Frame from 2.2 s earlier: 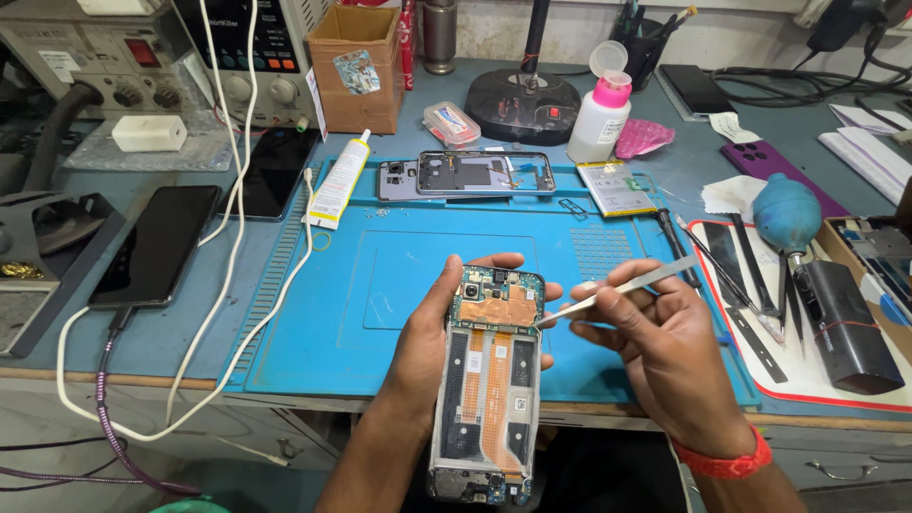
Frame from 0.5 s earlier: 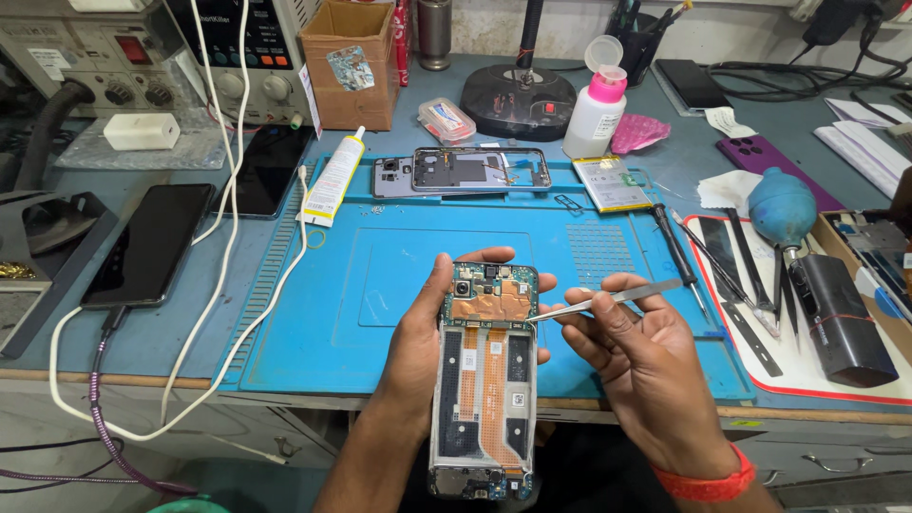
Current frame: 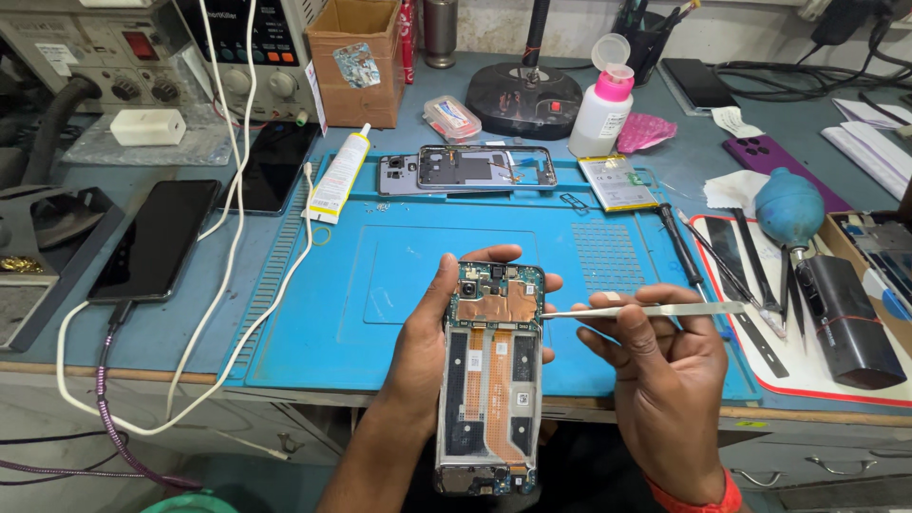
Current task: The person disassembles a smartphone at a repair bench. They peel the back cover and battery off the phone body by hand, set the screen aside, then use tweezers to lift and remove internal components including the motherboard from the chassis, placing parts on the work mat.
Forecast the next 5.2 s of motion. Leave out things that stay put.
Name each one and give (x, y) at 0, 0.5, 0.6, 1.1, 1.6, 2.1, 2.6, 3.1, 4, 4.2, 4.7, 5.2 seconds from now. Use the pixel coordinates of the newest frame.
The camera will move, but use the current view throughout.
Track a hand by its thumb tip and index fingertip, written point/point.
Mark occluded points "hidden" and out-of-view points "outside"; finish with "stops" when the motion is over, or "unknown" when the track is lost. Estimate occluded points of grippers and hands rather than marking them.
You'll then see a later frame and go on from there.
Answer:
metal tweezers: (644, 311) (625, 301) (618, 300) (613, 301) (609, 298) (641, 300) (630, 304) (630, 318) (698, 321) (704, 307) (698, 298) (622, 319)
left hand: (444, 255)/(517, 255) (441, 253)/(512, 251) (438, 252)/(511, 249) (442, 254)/(514, 250) (444, 255)/(515, 252) (446, 254)/(516, 252) (445, 253)/(515, 252) (438, 252)/(508, 252) (412, 249)/(479, 242) (415, 249)/(482, 241) (423, 252)/(491, 245) (451, 254)/(517, 253)
right hand: (636, 309)/(637, 294) (624, 297)/(624, 287) (617, 297)/(616, 286) (617, 297)/(614, 289) (618, 299)/(613, 285) (635, 301)/(635, 276) (617, 307)/(621, 293) (631, 323)/(632, 304) (713, 323)/(705, 302) (708, 311)/(707, 289) (691, 298)/(692, 274) (550, 359)/(540, 330)

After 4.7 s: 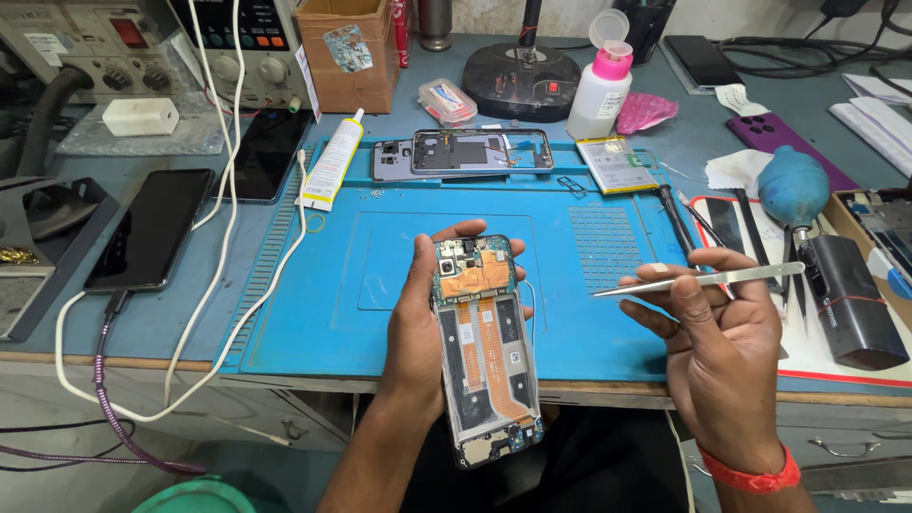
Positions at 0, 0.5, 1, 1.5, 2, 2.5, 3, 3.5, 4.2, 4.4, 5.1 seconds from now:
metal tweezers: (697, 281) (618, 302) (538, 325) (541, 323) (543, 300) (546, 312) (573, 304) (589, 363) (560, 443) (557, 443) (559, 462)
left hand: (415, 237)/(485, 229) (443, 238)/(511, 237) (444, 239)/(508, 240) (444, 237)/(509, 238) (451, 240)/(515, 241) (447, 238)/(511, 241) (443, 237)/(508, 238) (420, 234)/(484, 228) (419, 236)/(479, 231) stops
right hand: (689, 280)/(691, 256) (546, 344)/(536, 315) (518, 335)/(511, 300) (516, 334)/(512, 301) (509, 317)/(517, 294) (511, 323)/(520, 299) (537, 315)/(547, 284) (560, 369)/(560, 354) (564, 431)/(531, 413) (563, 429)/(534, 417) (547, 434)/(538, 418)

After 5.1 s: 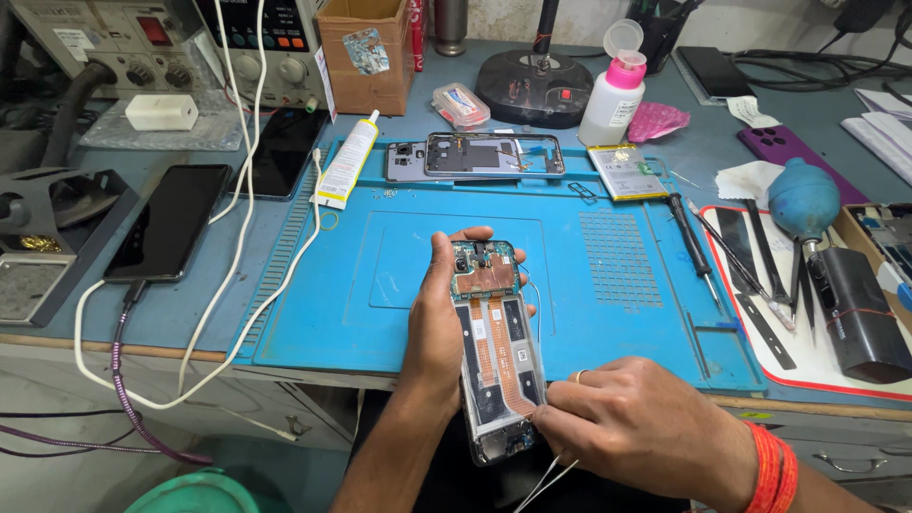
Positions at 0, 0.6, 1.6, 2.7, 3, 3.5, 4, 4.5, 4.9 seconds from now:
opened smartphone chassis: (497, 352) (497, 352) (501, 357) (502, 362) (504, 363) stops
metal tweezers: (564, 463) (555, 434) (551, 363) (588, 266) (560, 302) (547, 310) (550, 321) stops
motherboard with copper foil: (484, 269) (484, 269) (484, 269) (484, 269) (502, 281) stops
left hand: (432, 236)/(489, 235) (432, 237)/(489, 236) (500, 280)/(473, 238) (513, 320)/(488, 230) (513, 323)/(486, 223) (528, 316)/(489, 224) (519, 322)/(489, 228) stops
right hand: (552, 435)/(544, 419) (562, 433)/(542, 409) (539, 354)/(504, 308) (546, 289)/(554, 246) (537, 324)/(524, 247) (542, 325)/(515, 255) (538, 341)/(518, 257) (558, 330)/(519, 259) (553, 320)/(521, 260)

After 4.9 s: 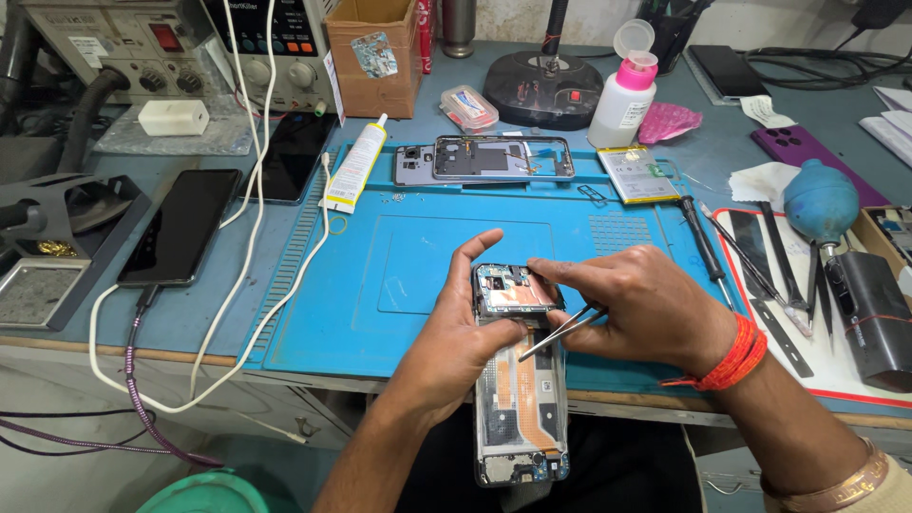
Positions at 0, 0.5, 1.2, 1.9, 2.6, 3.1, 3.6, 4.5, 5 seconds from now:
metal tweezers: (567, 328) (563, 311) (569, 298) (590, 293) (475, 270) (467, 273) (471, 274) (479, 275) (502, 275)
motherboard with copper foil: (516, 291) (516, 284) (516, 284) (514, 293) (497, 300) stops
left hand: (525, 332)/(502, 234) (519, 325)/(500, 242) (521, 324)/(503, 244) (526, 326)/(502, 236) (531, 328)/(510, 242) stops
right hand: (563, 326)/(531, 265) (555, 305)/(528, 265) (566, 307)/(532, 261) (544, 294)/(531, 262) (485, 289)/(466, 260) (485, 292)/(473, 268) (491, 290)/(484, 266) (487, 294)/(493, 273) (509, 298)/(481, 264)

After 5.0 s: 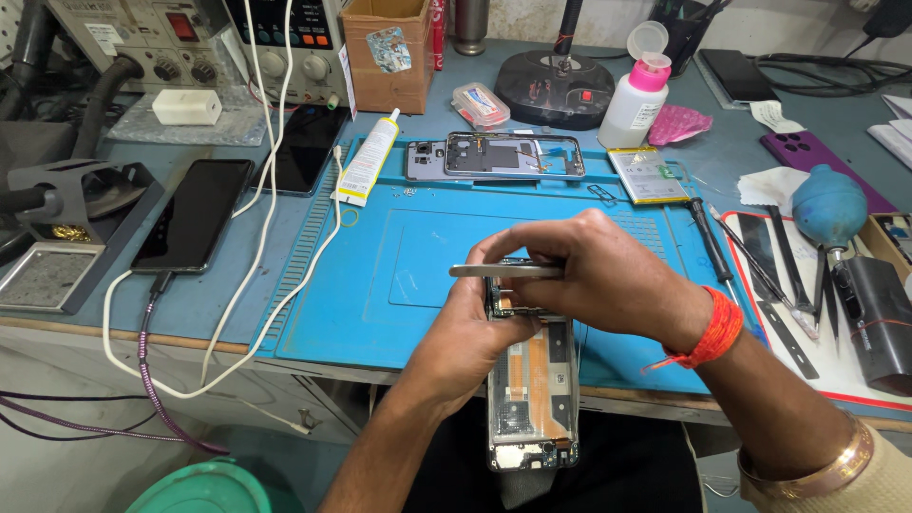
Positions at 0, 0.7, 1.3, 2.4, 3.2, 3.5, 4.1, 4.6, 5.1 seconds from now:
opened smartphone chassis: (530, 366) (530, 366) (531, 367) (531, 364) (511, 321) (500, 309) (522, 299) (529, 299) (535, 298)
metal tweezers: (513, 271) (504, 277) (503, 273) (609, 265) (666, 170) stops
motherboard with copper foil: (513, 294) (513, 295) (515, 293) (535, 265) (571, 197) stops
left hand: (539, 328)/(524, 238) (540, 326)/(526, 242) (541, 325)/(526, 237) (543, 323)/(519, 236) (500, 282)/(455, 222) (480, 276)/(427, 233) (432, 279)/(434, 262) (404, 298)/(432, 267) (423, 288)/(427, 263)
right hand: (520, 293)/(493, 259) (512, 298)/(496, 269) (501, 289)/(488, 255) (585, 278)/(590, 257) (619, 193)/(617, 206) (619, 196)/(614, 207) (621, 198)/(613, 210) (621, 199)/(618, 212) (623, 200)/(620, 212)

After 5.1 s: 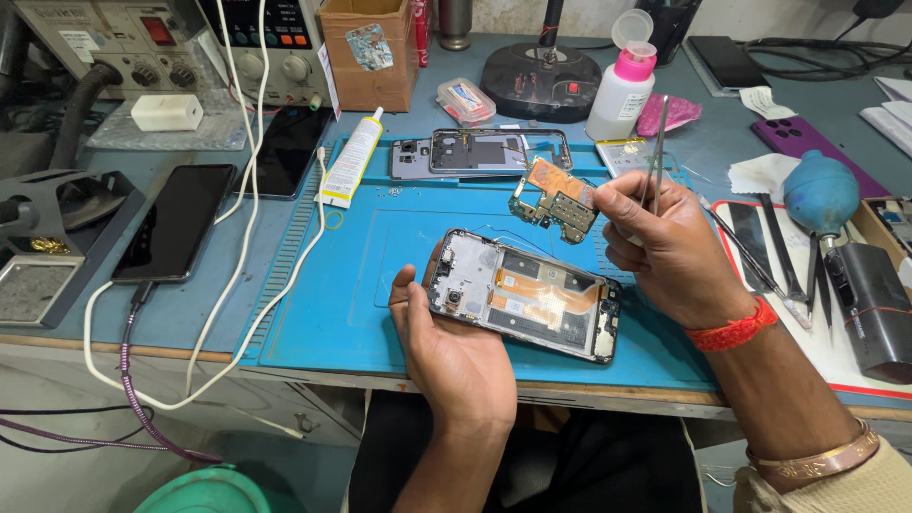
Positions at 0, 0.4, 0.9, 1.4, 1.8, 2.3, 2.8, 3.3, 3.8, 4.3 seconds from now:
opened smartphone chassis: (523, 296) (520, 299) (537, 319) stops
metal tweezers: (656, 162) (655, 163) (655, 164) (633, 188) (629, 193) (646, 168) (644, 168) (653, 159) (640, 163) (539, 267)
motherboard with copper foil: (556, 198) (555, 201) (553, 201) (546, 244) (555, 259) (480, 164) (463, 178) stops
left hand: (409, 290)/(413, 264) (406, 291)/(406, 269) (436, 292)/(410, 250) (489, 227)/(515, 206) (504, 252)/(539, 226) (485, 209)/(463, 116) (460, 216)/(473, 125) (482, 268)/(481, 199) (464, 357)/(459, 341) (461, 331)/(454, 318)
right hand: (609, 194)/(607, 206) (608, 194)/(609, 206) (606, 196)/(607, 209) (595, 221)/(592, 235) (593, 232)/(586, 246) (624, 187)/(590, 206) (618, 189)/(589, 210) (645, 165)/(607, 211) (632, 177)/(604, 225) (521, 311)/(523, 270)

